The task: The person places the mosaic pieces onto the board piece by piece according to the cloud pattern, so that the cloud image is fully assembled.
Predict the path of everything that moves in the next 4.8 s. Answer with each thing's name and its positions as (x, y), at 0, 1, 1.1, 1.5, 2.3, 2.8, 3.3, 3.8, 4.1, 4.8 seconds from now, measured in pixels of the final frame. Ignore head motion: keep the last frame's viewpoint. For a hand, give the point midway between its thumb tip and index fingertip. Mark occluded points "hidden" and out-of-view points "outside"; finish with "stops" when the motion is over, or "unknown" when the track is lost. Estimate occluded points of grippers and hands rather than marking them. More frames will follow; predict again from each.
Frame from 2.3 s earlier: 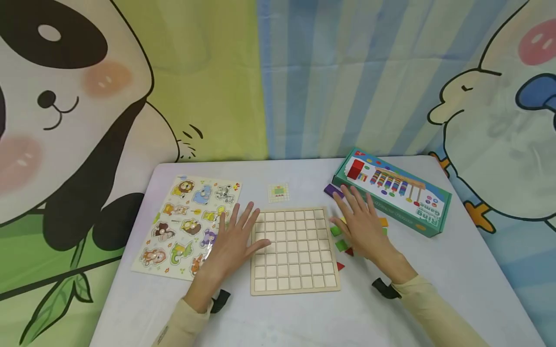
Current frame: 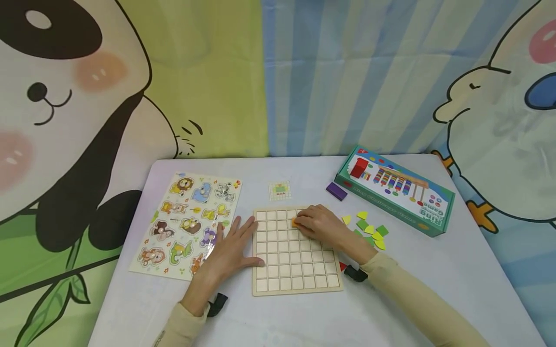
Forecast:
yellow quarter-circle tile: (347, 220) (347, 220) (347, 220) (347, 220) (345, 218) (344, 216) (344, 215) (314, 217) (304, 223) (303, 223)
right hand: (294, 226) (307, 221) (319, 217) (354, 214) (346, 222) (342, 219) (341, 219) (312, 220) (301, 225) (299, 226)

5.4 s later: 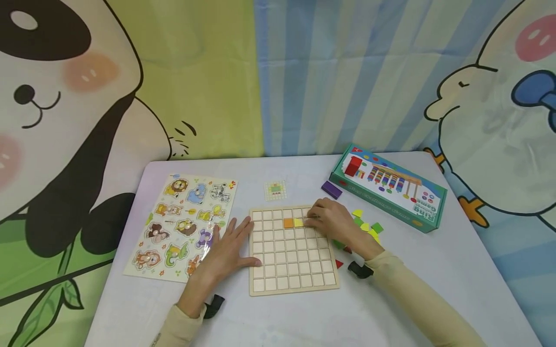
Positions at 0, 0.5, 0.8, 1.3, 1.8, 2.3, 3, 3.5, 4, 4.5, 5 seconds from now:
yellow quarter-circle tile: (365, 227) (365, 227) (365, 227) (366, 225) (367, 225) (366, 224) (320, 225) (310, 229) stops
right hand: (305, 222) (352, 213) (365, 222) (366, 230) (365, 228) (363, 227) (317, 228) (307, 233) (307, 234) (307, 233) (324, 226)

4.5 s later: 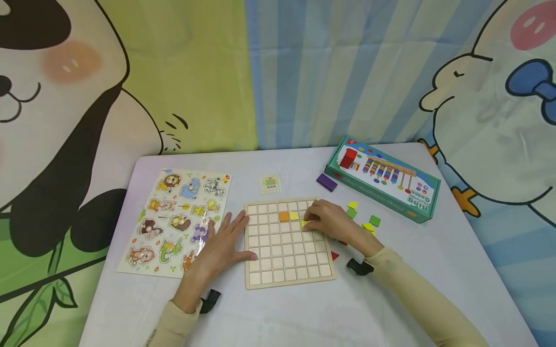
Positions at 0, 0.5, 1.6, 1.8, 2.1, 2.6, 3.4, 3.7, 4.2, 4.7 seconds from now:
right hand: (302, 227) (319, 220) (365, 221) (368, 227) (365, 224) (373, 228) (371, 225) (370, 223) (364, 221) (362, 220)

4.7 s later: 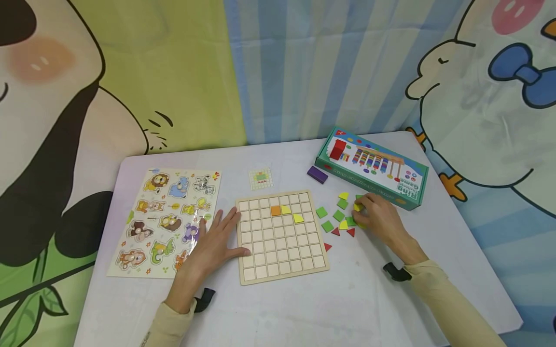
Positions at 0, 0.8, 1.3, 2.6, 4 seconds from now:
yellow quarter-circle tile: (356, 207) (301, 226) stops
right hand: (353, 211) (298, 230) (295, 233) (311, 217) (358, 203)

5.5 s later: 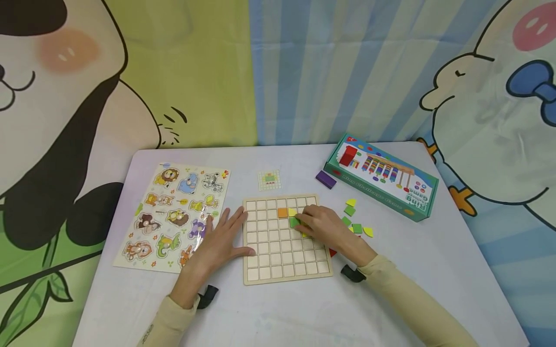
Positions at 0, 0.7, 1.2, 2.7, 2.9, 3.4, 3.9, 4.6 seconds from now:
green square tile: (349, 210) hidden hidden (347, 209) (336, 212) (300, 231) stops
right hand: (293, 225) (308, 216) (336, 213) (350, 215) (339, 217) (302, 234) (297, 237) (296, 238)

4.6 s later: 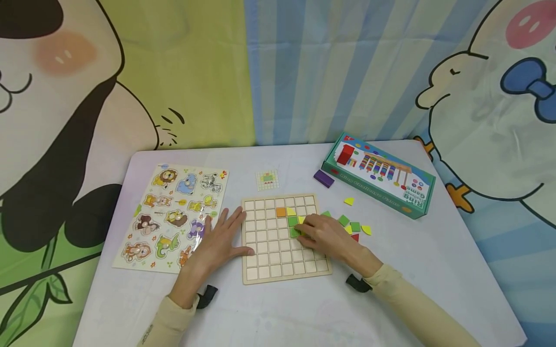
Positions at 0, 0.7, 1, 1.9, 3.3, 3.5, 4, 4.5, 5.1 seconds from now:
green square tile: (355, 227) (355, 227) (355, 227) (355, 227) (355, 225) (355, 223) (309, 215) (283, 221) (282, 222)
right hand: (294, 237) (298, 241) (297, 242) (300, 238) (358, 231) (358, 227) (311, 219) (284, 223) (283, 225)

